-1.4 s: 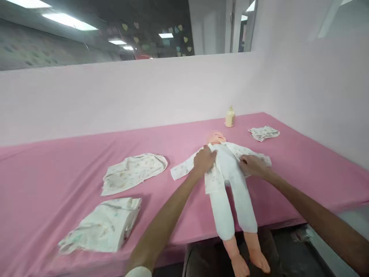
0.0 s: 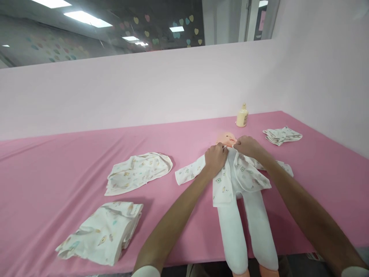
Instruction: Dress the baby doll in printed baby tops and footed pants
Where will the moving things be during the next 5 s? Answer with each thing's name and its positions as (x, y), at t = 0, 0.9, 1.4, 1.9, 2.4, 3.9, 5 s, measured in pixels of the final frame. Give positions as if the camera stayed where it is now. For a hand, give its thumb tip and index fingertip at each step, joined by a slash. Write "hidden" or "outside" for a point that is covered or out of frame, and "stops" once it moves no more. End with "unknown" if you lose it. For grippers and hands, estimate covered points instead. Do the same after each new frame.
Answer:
right hand: (237, 147)/(240, 151) (231, 145)/(228, 146) (229, 146)/(225, 147) (228, 147)/(223, 149) (227, 151)/(224, 157) unknown

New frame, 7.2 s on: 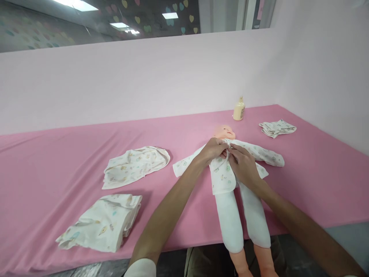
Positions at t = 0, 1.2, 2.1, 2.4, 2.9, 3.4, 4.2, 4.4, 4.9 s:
left hand: (228, 147)/(229, 152) (230, 150)/(225, 153) (220, 164)/(222, 163) (224, 166)/(225, 167) (225, 166)/(226, 169) (227, 164)/(228, 169) (231, 164)/(230, 171) (230, 164)/(230, 170) (230, 165)/(231, 167)
right hand: (232, 154)/(224, 152) (231, 156)/(228, 147) (245, 168)/(240, 170) (243, 169)/(240, 171) (243, 168)/(237, 169) (240, 166)/(232, 163) (238, 165)/(231, 163) (239, 166)/(233, 167) (238, 166)/(236, 172)

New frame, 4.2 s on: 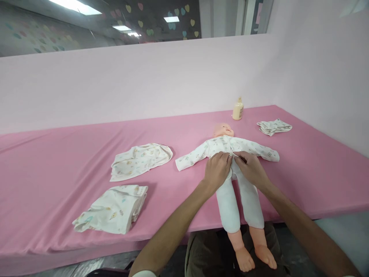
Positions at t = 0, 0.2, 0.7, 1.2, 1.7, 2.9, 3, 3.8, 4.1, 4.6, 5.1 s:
left hand: (229, 157)/(228, 164) (228, 157)/(229, 163) (228, 157)/(229, 160) (226, 159)/(228, 161) (227, 159)/(229, 162) (226, 161)/(222, 167) (226, 159)/(222, 166) (227, 158)/(225, 165) (227, 158)/(226, 165) (225, 155)/(226, 162) (224, 179)/(229, 178)
right hand: (235, 158)/(229, 156) (236, 158)/(230, 160) (236, 158)/(234, 164) (235, 156)/(230, 159) (234, 157)/(233, 164) (232, 158)/(230, 160) (232, 158)/(230, 161) (233, 160)/(229, 161) (234, 160)/(230, 159) (234, 165)/(227, 161) (243, 175)/(241, 180)

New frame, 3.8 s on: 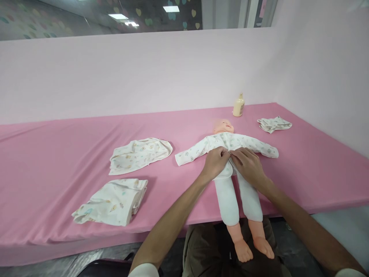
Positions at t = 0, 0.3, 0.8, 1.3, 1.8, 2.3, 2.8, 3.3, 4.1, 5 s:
white printed long-sleeved baby top: (229, 147) (230, 147) (229, 147) (229, 148) (230, 150) (230, 153) (230, 154) (230, 155) (229, 155) (228, 150)
left hand: (227, 153)/(225, 160) (228, 153)/(227, 160) (225, 150)/(226, 157) (224, 174)/(229, 173) (230, 177)/(231, 181) (222, 140)/(227, 140) (222, 141)/(226, 139) (218, 139)/(224, 139) (219, 139)/(220, 140) (224, 176)/(229, 171)
right hand: (234, 156)/(229, 156) (234, 155)/(231, 155) (234, 160)/(228, 156) (243, 170)/(241, 175) (240, 176)/(241, 182) (237, 144)/(236, 147) (228, 136)/(228, 137) (227, 138)/(227, 144) (231, 137)/(230, 141) (267, 132)/(269, 125)

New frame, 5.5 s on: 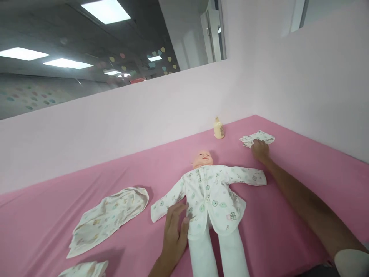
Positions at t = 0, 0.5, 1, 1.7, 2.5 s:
white printed baby pants: (258, 138) (248, 171) hidden hidden hidden
left hand: (185, 218)/(188, 206) (182, 213)/(184, 207) outside/(187, 261) outside unknown

